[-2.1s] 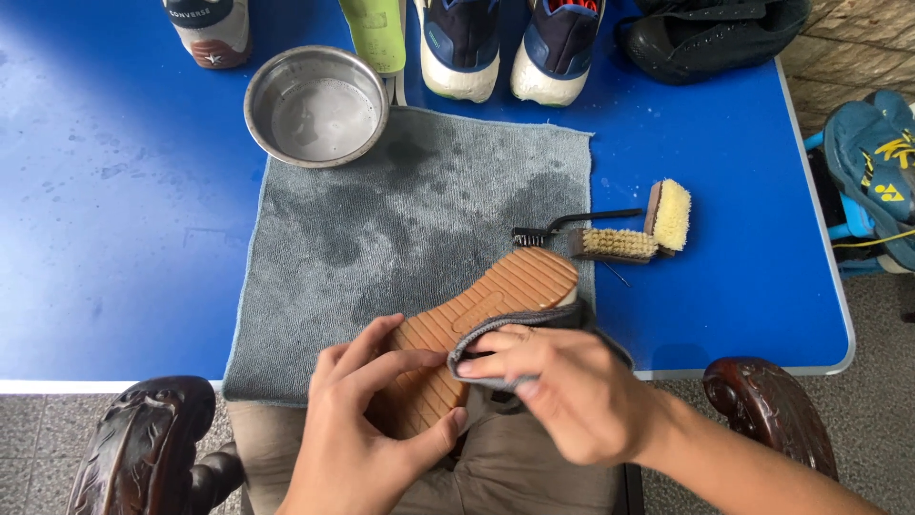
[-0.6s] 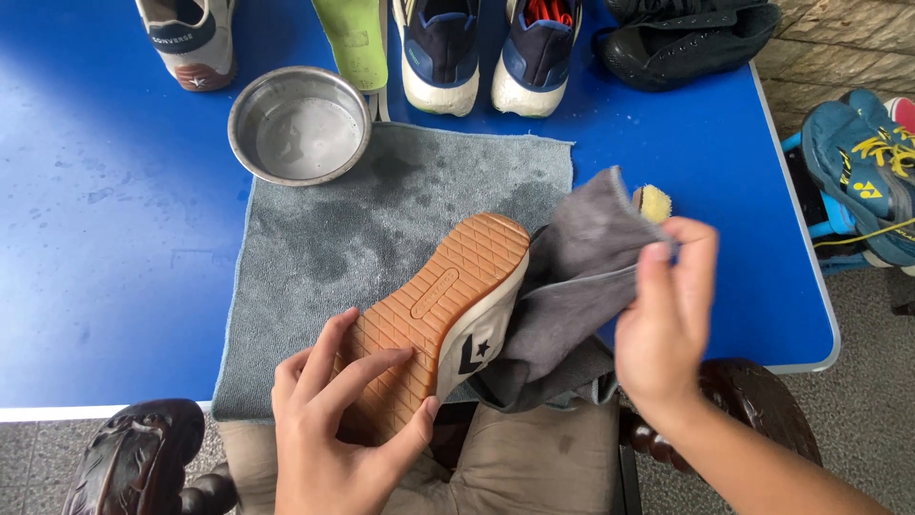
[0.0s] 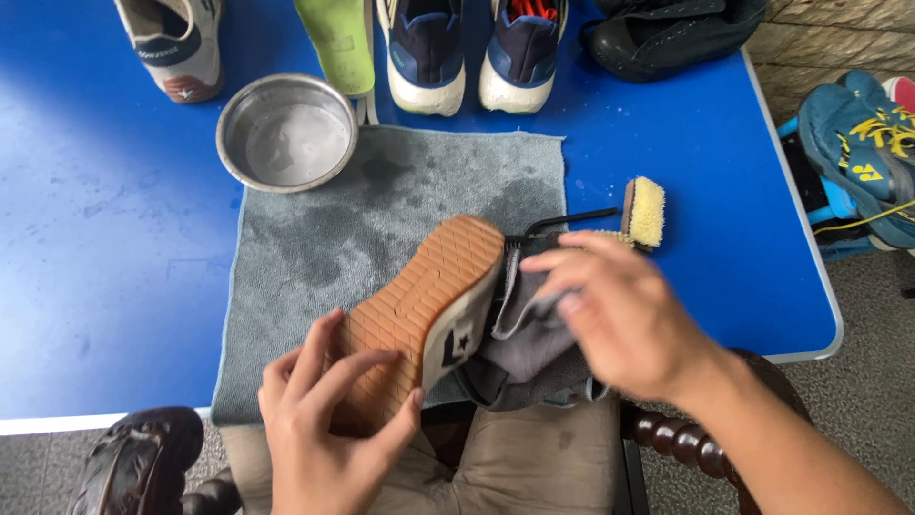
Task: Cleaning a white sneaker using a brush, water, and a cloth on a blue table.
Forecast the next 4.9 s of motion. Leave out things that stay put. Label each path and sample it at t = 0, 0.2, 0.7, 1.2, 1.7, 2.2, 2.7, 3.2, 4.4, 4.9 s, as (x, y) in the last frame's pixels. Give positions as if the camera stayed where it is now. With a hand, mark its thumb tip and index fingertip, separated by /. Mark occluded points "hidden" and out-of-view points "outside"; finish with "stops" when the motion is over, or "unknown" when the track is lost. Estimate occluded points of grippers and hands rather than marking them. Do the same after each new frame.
white sneaker with gum sole: (422, 326) (400, 314) (429, 328) (418, 401) (422, 300) (456, 353) (463, 345) (458, 361) (480, 341) (474, 335)
dark gray cloth: (536, 332) (541, 312) (553, 351) stops
thin black long-handled brush: (565, 220) (565, 220) (565, 220) (565, 220) (573, 235) (405, 77) (297, 111) (314, 140) (552, 215) (519, 225)
wooden brush with tan bristles: (608, 236) (608, 236) (608, 236) (593, 251) stops
left hand: (420, 398)/(394, 360) (403, 385)/(372, 336) (338, 387)/(376, 290) (372, 361)/(449, 356) (385, 194)/(472, 244) (413, 269)/(495, 293) (419, 259)/(493, 298) (420, 266)/(495, 306) (445, 259)/(488, 305) (438, 254)/(483, 302)
right hand: (564, 298)/(539, 293) (576, 240)/(575, 236) (577, 238)/(559, 211) (593, 274)/(589, 230) (583, 230)/(573, 219) (475, 101)/(464, 81) (358, 113)/(329, 112) (369, 143)/(339, 131) (547, 227)/(568, 228) (530, 229)/(551, 228)

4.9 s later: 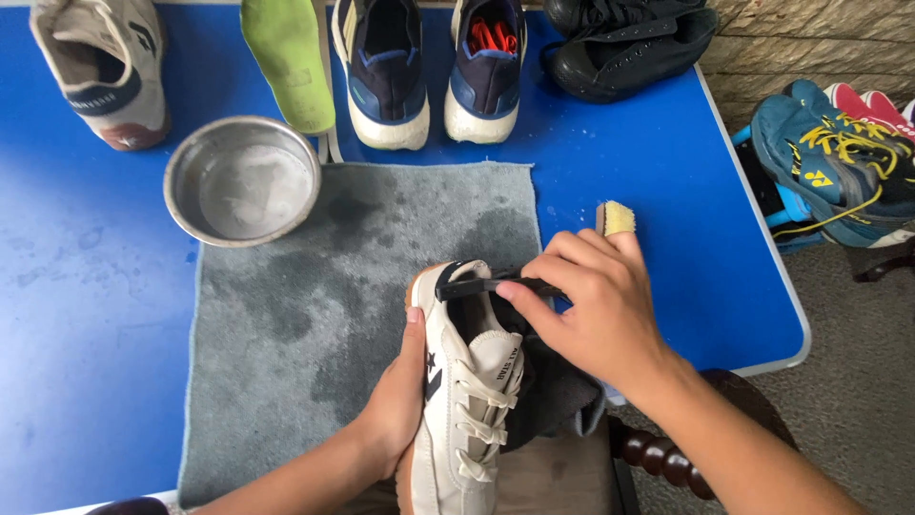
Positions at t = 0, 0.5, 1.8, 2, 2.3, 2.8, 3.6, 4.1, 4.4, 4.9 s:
white sneaker with gum sole: (460, 389) (443, 398) (460, 416) (458, 417) (465, 414) (463, 411) (460, 416) (468, 418) (466, 408) (465, 408)
thin black long-handled brush: (497, 283) (534, 239) (551, 228) stops
wooden brush with tan bristles: (568, 280) (568, 280) (502, 298) (484, 313) (480, 315) (484, 298) (498, 172) (179, 158) (249, 201) (254, 205)
left hand: (416, 311)/(467, 348) (401, 315)/(463, 339) (424, 331)/(481, 383) (423, 337)/(471, 368) (429, 342)/(458, 357) (423, 336)/(458, 361) (420, 339)/(454, 369) (409, 351)/(450, 365) (407, 348)/(450, 370) (406, 348)/(450, 374)
right hand: (509, 280)/(530, 274) (578, 277)/(564, 242) (495, 341)/(484, 280) (478, 353)/(476, 287) (487, 345)/(478, 289) (494, 325)/(486, 277) (526, 147)/(489, 135) (164, 184)/(168, 147) (241, 236)/(232, 198) (248, 244)/(242, 194)

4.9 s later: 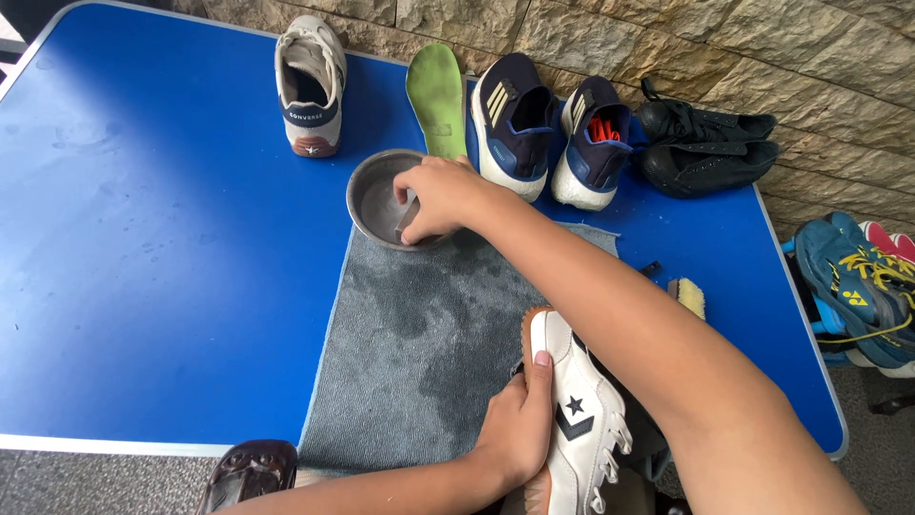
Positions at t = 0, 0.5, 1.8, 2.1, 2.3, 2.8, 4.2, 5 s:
white sneaker with gum sole: (575, 415) (571, 414) (556, 420) (554, 420) (548, 419) (555, 412) (564, 386) (559, 385)
wooden brush with tan bristles: (410, 215) (415, 177) (664, 260) (618, 311) (606, 305) (620, 292) (621, 321) (623, 298)
left hand: (541, 350)/(550, 388) (539, 347)/(554, 388) (537, 339)/(568, 366) (539, 336)/(563, 346) (536, 330)/(566, 345) (543, 333)/(563, 368) (554, 329)/(549, 358) (545, 331)/(541, 369)
right hand: (404, 243)/(402, 204) (407, 201)/(404, 136) (715, 231)/(660, 234) (599, 338)/(603, 292) (589, 341)/(601, 284) (594, 329)/(605, 284) (624, 341)/(634, 304) (614, 316)/(626, 295)

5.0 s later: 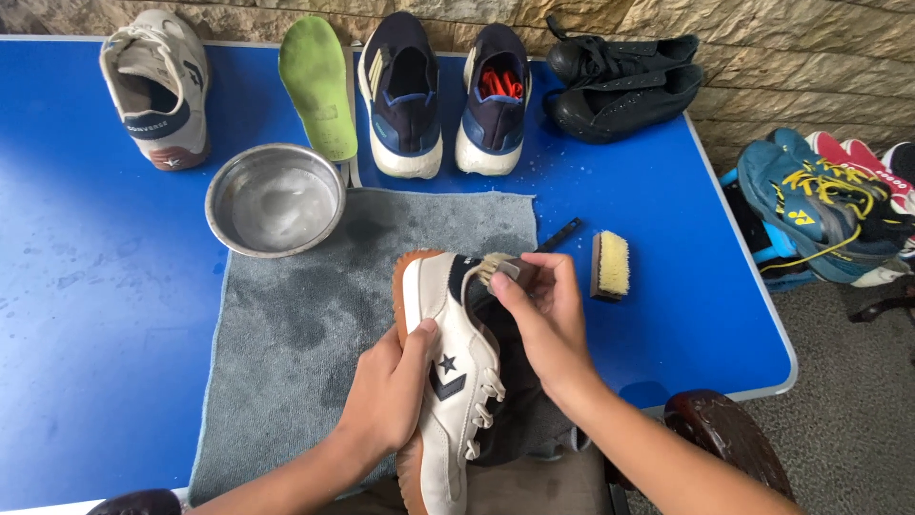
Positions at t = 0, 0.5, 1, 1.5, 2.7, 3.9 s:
white sneaker with gum sole: (446, 379) (445, 380) (450, 387) (446, 388) (450, 396) (452, 399)
wooden brush with tan bristles: (503, 273) (497, 285) (481, 303) (489, 305) stops
left hand: (421, 324)/(431, 363) (425, 325)/(438, 361) (427, 330)/(442, 370) (422, 336)/(439, 377) (424, 343)/(444, 387) (425, 344)/(450, 392)
right hand: (491, 296)/(512, 269) (483, 314)/(507, 280) (477, 330)/(504, 290) (481, 330)/(511, 283) (482, 320)/(507, 296) (474, 321)/(502, 299)

